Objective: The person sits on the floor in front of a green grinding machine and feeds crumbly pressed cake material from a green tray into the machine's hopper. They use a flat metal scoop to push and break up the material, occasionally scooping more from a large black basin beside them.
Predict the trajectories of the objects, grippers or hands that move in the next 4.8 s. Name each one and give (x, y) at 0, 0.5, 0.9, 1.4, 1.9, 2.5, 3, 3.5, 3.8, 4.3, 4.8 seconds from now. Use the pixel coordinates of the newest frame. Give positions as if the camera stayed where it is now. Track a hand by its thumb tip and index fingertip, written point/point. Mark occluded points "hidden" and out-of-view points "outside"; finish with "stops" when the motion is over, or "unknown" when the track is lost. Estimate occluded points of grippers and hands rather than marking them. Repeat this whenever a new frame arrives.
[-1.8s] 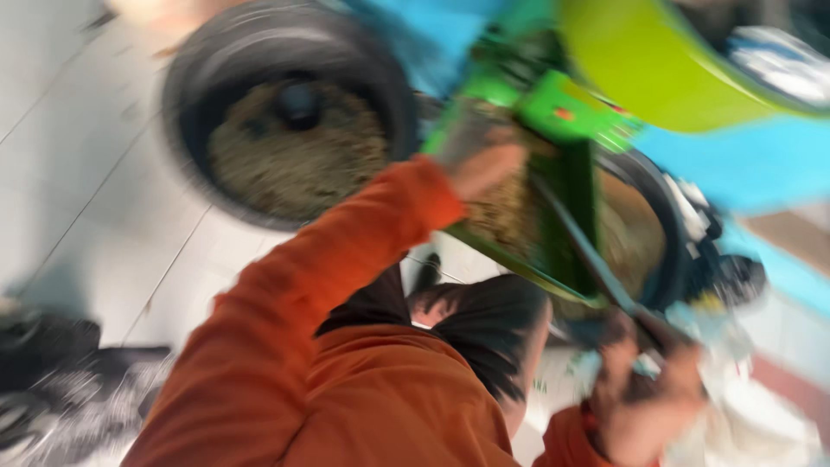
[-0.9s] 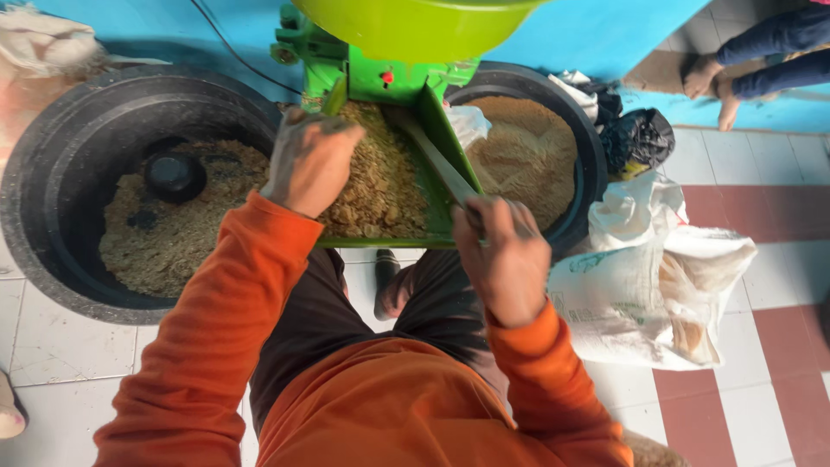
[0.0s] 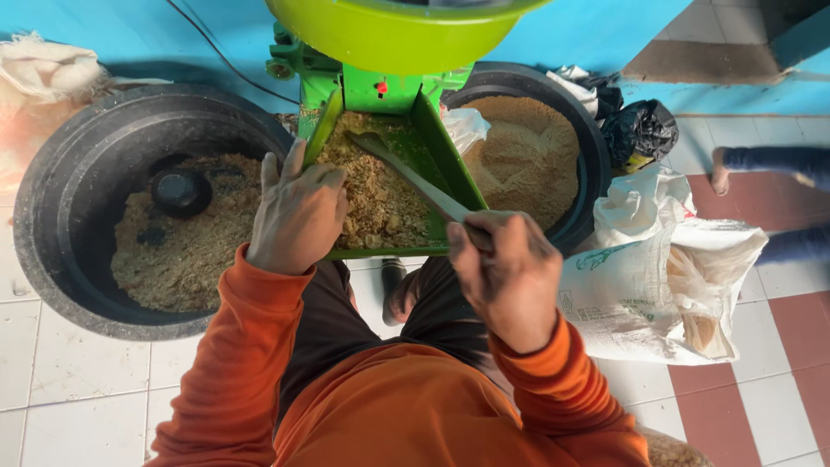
long flat spatula: (421, 185) (422, 175) (474, 205) (419, 182) (424, 169) (519, 219) (509, 218) (494, 212) (455, 182) (458, 183) (465, 187)
left hand: (341, 193)/(338, 178) (345, 196)/(342, 183) (368, 173)/(353, 175) (322, 205)/(340, 195) (313, 209)/(306, 217) (305, 160)/(326, 150) (311, 150)/(331, 137) (360, 127)/(367, 125) (347, 194)/(341, 187) (311, 225)/(304, 239) (339, 195)/(351, 189)
right hand: (451, 217)/(474, 215) (451, 216)/(467, 210) (516, 252)/(540, 242) (443, 218)/(465, 219) (445, 215)/(465, 210) (501, 257)/(532, 257) (499, 270)/(527, 263) (514, 261)/(538, 251) (468, 225)/(491, 218) (473, 225)/(490, 213) (484, 231)/(498, 222)

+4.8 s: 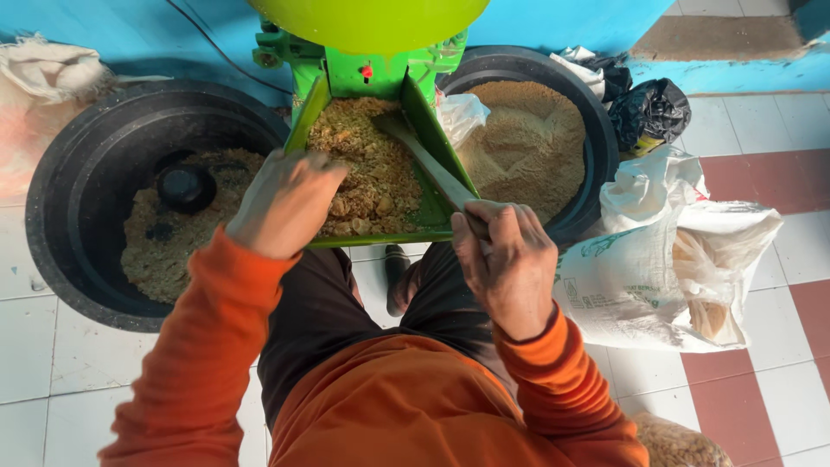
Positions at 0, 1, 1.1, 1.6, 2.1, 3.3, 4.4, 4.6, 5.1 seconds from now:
long flat spatula: (434, 171) (411, 171) (406, 170) (397, 165) (462, 188) (430, 195) (399, 180) (384, 177) (370, 188)
crumbly brown pressed cake: (367, 173) (362, 178) (357, 177) (346, 178) (362, 176) (364, 185) (357, 183) stops
left hand: (322, 183)/(335, 178) (314, 159)/(305, 172) (293, 187)/(285, 196) (286, 215)/(275, 228) (323, 177)/(318, 185) (337, 126)/(349, 111) (321, 122)/(332, 112) (328, 160)/(318, 166) (332, 167)/(320, 169)
right hand: (454, 213)/(466, 204) (430, 216)/(446, 203) (423, 217)/(441, 206) (406, 207)/(414, 192) (496, 227)/(505, 216) (468, 252)/(469, 235) (431, 231)/(436, 214) (409, 225)/(412, 209) (387, 235)/(394, 226)

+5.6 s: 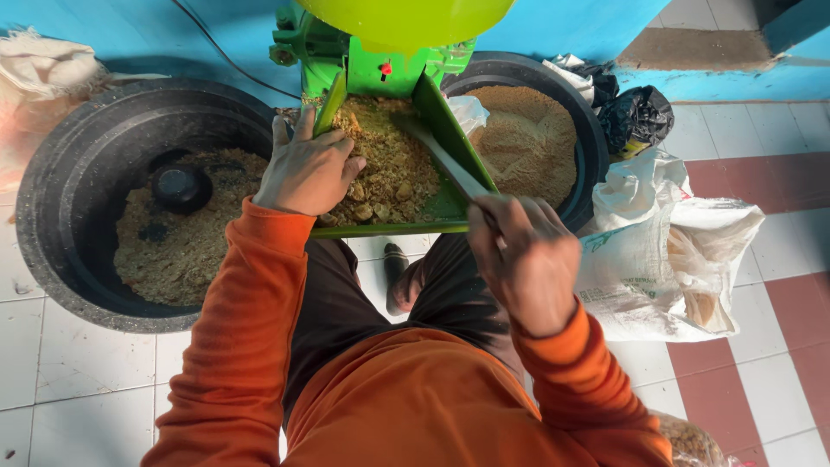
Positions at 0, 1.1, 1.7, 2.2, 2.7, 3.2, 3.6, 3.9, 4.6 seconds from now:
long flat spatula: (456, 173) (396, 156) (402, 158) (399, 157) (417, 156) (418, 156) (442, 163) (458, 165) (458, 161)
crumbly brown pressed cake: (383, 166) (372, 166) (376, 169) (374, 166) (375, 163) (380, 161) (391, 167) (402, 166) (395, 162)
left hand: (360, 163)/(346, 149) (359, 167)/(338, 155) (360, 166)/(340, 153) (339, 171)/(338, 168) (329, 165)/(330, 169) (344, 167)/(341, 174) (360, 155)/(358, 163) (392, 148)/(381, 155) (383, 152)/(381, 153)
right hand: (479, 216)/(484, 207) (408, 198)/(414, 187) (427, 209)/(432, 192) (423, 203)/(425, 181) (441, 188)/(446, 180) (457, 195)/(462, 188) (490, 200)/(485, 191) (513, 206)/(512, 198) (514, 202)/(520, 193)

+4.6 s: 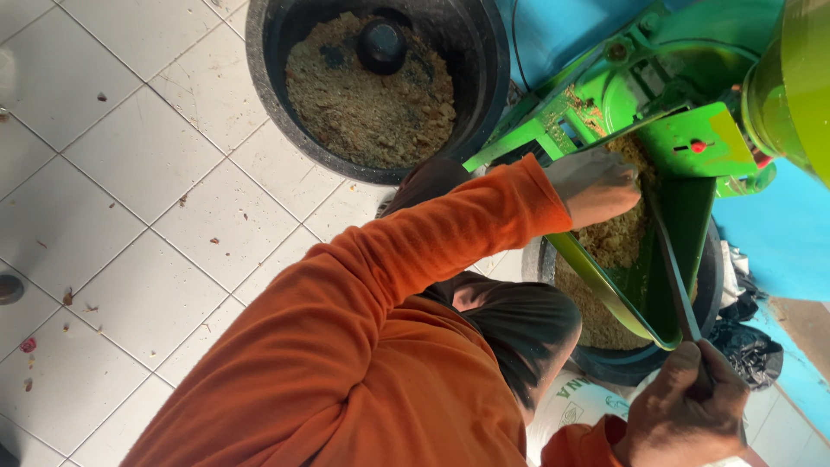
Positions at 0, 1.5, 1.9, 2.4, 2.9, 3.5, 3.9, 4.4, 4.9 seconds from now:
long flat spatula: (676, 279) (716, 238) (732, 334) (729, 274) (736, 266) (722, 268) (677, 261) (708, 311) (748, 289)
crumbly brown pressed cake: (616, 223) (638, 219) (639, 231) (652, 231) (650, 230) (650, 229) (622, 221) (622, 227) (646, 232)
left hand: (607, 203)/(604, 202) (569, 200)/(561, 203) (635, 170)/(641, 171) (587, 192)/(588, 196) (586, 193)/(585, 199) (595, 203)/(591, 203) (575, 198)/(576, 186) (595, 165)/(584, 167) (596, 174)/(597, 182)
right hand: (693, 357)/(700, 354) (684, 285)/(710, 282) (721, 400)/(745, 400) (711, 331)/(738, 333) (715, 318)/(742, 324) (703, 311)/(720, 306) (682, 314)/(692, 317) (724, 383)/(729, 385) (728, 331)/(755, 329)

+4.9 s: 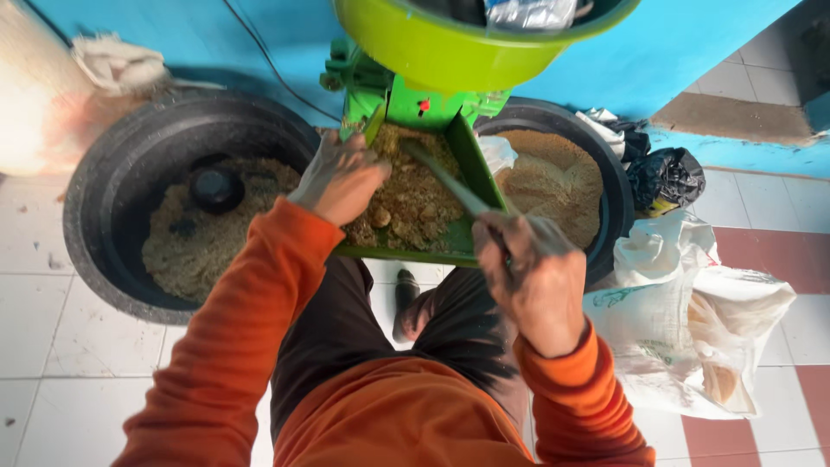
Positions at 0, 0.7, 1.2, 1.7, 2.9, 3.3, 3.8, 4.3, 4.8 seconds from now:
long flat spatula: (460, 192) (486, 203) (445, 182) (464, 184) (450, 189) (442, 185) (431, 187) (438, 198) (423, 189)
left hand: (368, 175)/(377, 178) (382, 133)/(383, 131) (381, 201)/(378, 178) (387, 218)/(387, 209) (378, 203)/(370, 191) (374, 200)/(364, 191) (374, 200)/(366, 188) stops
right hand: (480, 229)/(487, 214) (520, 244)/(529, 231) (464, 222)/(469, 205) (493, 237)/(499, 228) (471, 226)/(480, 216) (464, 220)/(473, 210) (451, 230)/(457, 219) (458, 238)/(465, 227) (444, 239)/(448, 227)

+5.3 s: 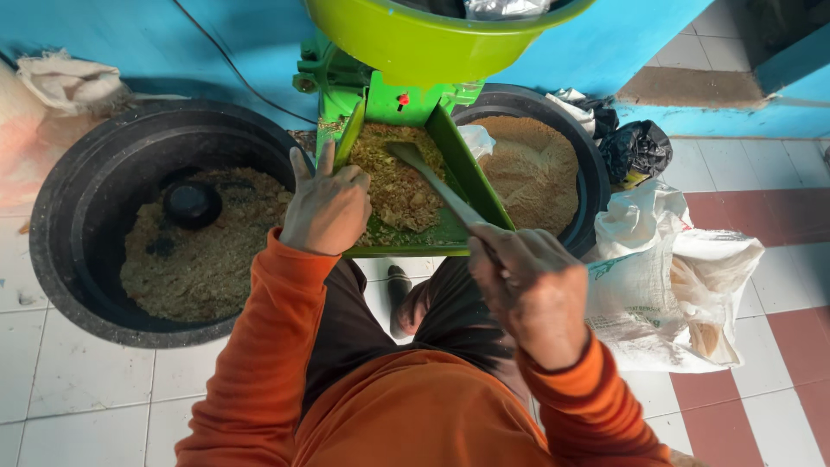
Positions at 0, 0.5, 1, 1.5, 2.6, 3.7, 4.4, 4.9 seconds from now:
long flat spatula: (447, 196) (440, 188) (535, 219) (502, 191) (515, 200) (519, 208) (507, 207) (489, 193)
crumbly brown pressed cake: (399, 185) (401, 185) (423, 185) (425, 180) (412, 180) stops
left hand: (362, 197)/(358, 180) (365, 199)/(360, 181) (386, 186)/(389, 181) (389, 182)/(402, 175) (368, 151)/(370, 150) (372, 133)/(378, 137) (372, 145)/(382, 131) (375, 148)/(372, 158)
right hand: (477, 245)/(483, 230) (465, 234)/(466, 214) (579, 264)/(585, 244) (525, 234)/(536, 222) (545, 245)/(556, 229) (561, 253)/(570, 239) (550, 250)/(558, 234) (515, 223)/(527, 219)

